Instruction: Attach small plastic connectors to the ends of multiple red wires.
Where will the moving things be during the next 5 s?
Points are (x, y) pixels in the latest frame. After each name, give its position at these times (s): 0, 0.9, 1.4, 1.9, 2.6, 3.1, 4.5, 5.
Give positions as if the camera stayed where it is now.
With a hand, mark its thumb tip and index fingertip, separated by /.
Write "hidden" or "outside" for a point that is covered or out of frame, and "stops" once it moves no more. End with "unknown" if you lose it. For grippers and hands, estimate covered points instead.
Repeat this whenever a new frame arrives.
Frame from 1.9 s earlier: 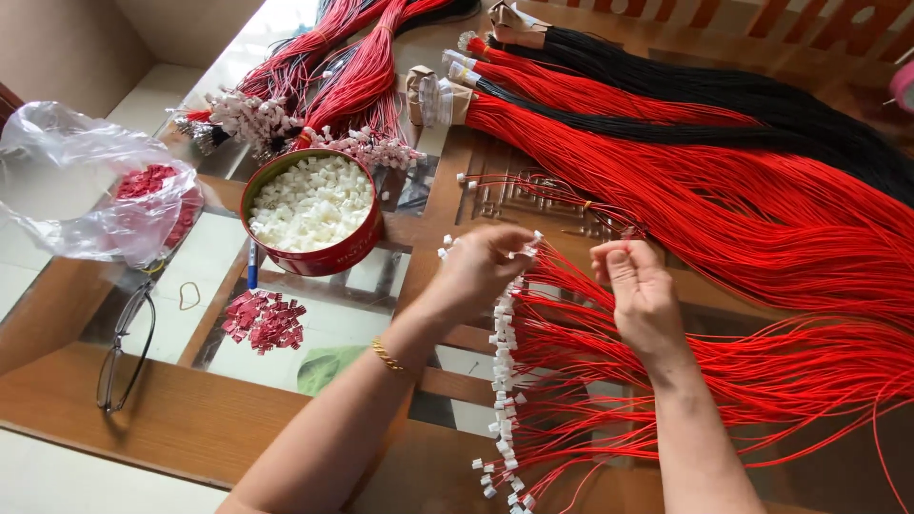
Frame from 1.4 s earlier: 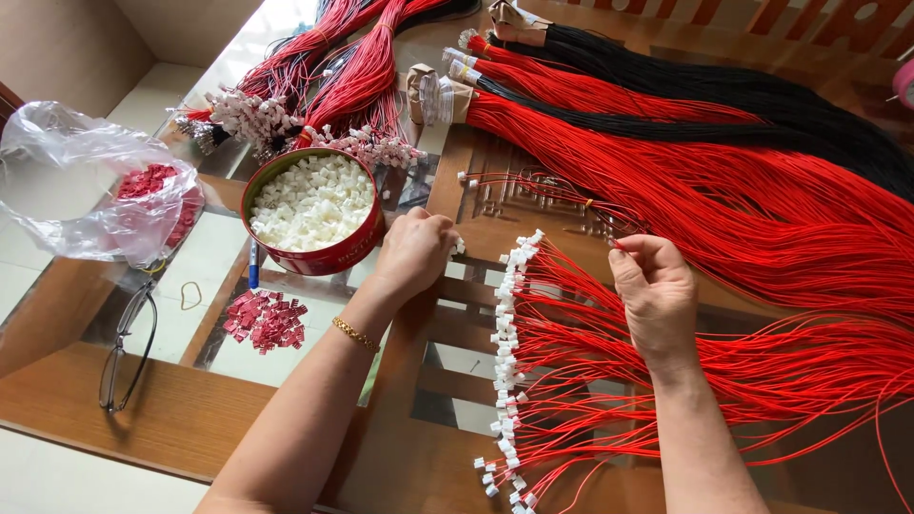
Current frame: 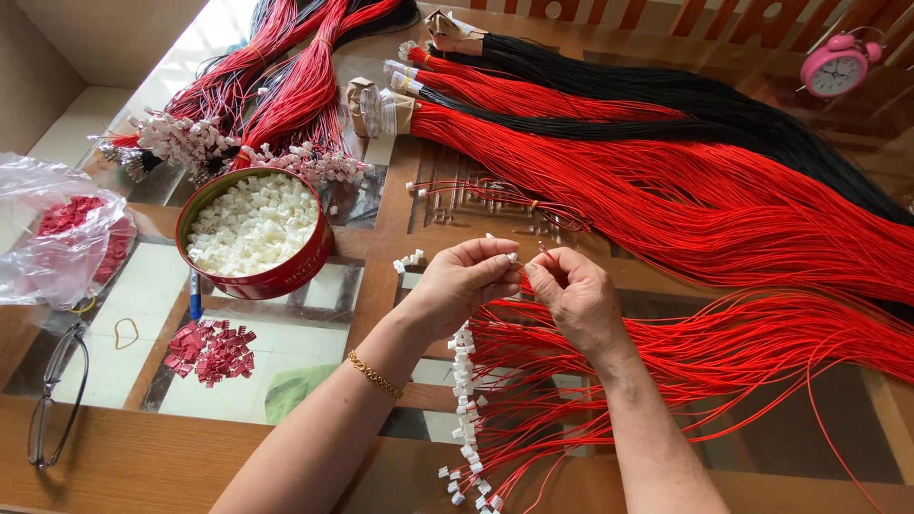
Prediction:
left hand: (506, 257)/(514, 245) (511, 264)/(515, 255) (438, 254)/(439, 234) (424, 245)/(418, 247) (506, 243)/(515, 248) (506, 246)/(515, 252) (412, 263)/(406, 253) (488, 251)/(482, 236)
right hand: (527, 268)/(529, 275) (523, 271)/(527, 276) (605, 231)/(587, 224) (532, 265)/(537, 254) (530, 265)/(532, 268) (528, 269)/(532, 272) (557, 251)/(562, 230) (521, 268)/(523, 261)

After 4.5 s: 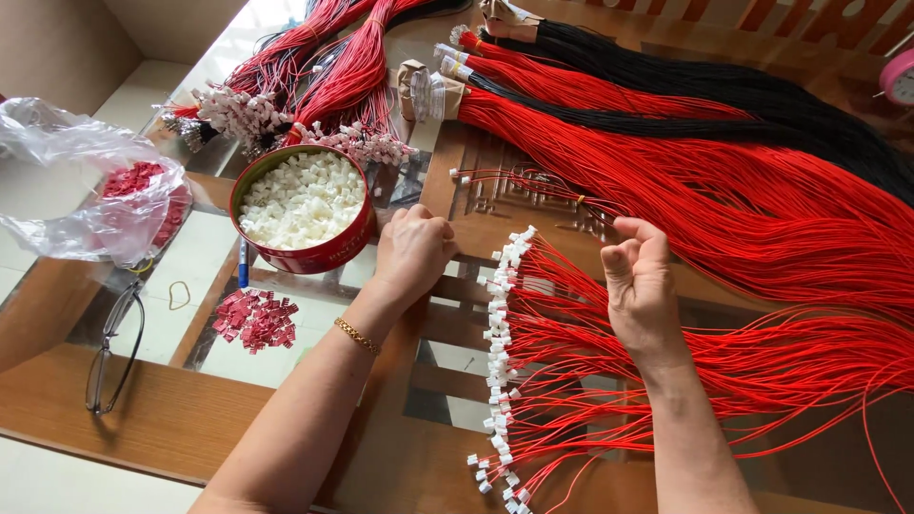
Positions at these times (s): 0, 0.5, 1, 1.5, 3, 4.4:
small white plastic connector: hidden (535, 231) (563, 249) (565, 248) hidden hidden
left hand: (453, 248)/(447, 238) (535, 241)/(530, 226) (551, 242)/(564, 234) (551, 241)/(562, 235) (522, 231)/(537, 215) (492, 276)/(490, 266)
right hand: (609, 246)/(614, 225) (569, 261)/(571, 254) (577, 260)/(579, 267) (583, 257)/(582, 262) (569, 260)/(568, 247) (565, 283)/(566, 268)

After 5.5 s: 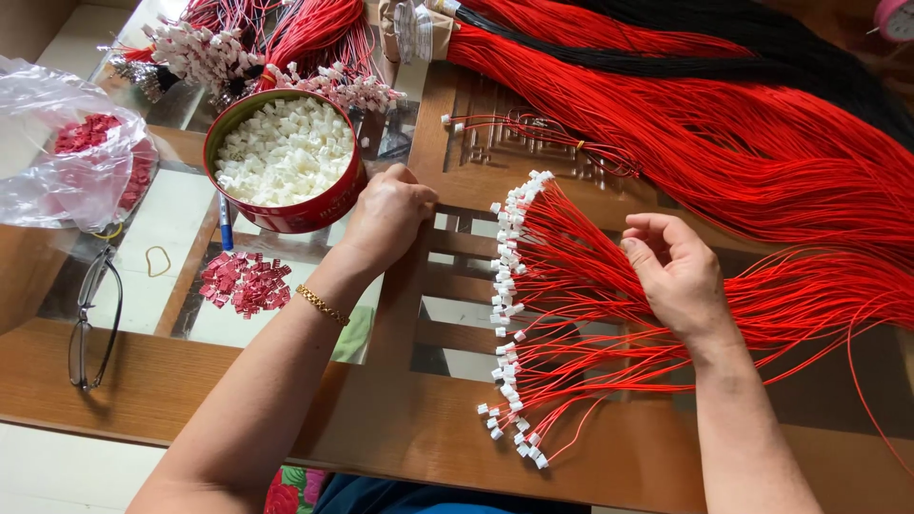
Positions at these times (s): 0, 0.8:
left hand: (427, 214)/(433, 198) (328, 139)/(337, 129)
right hand: (623, 242)/(624, 224) (567, 237)/(575, 191)

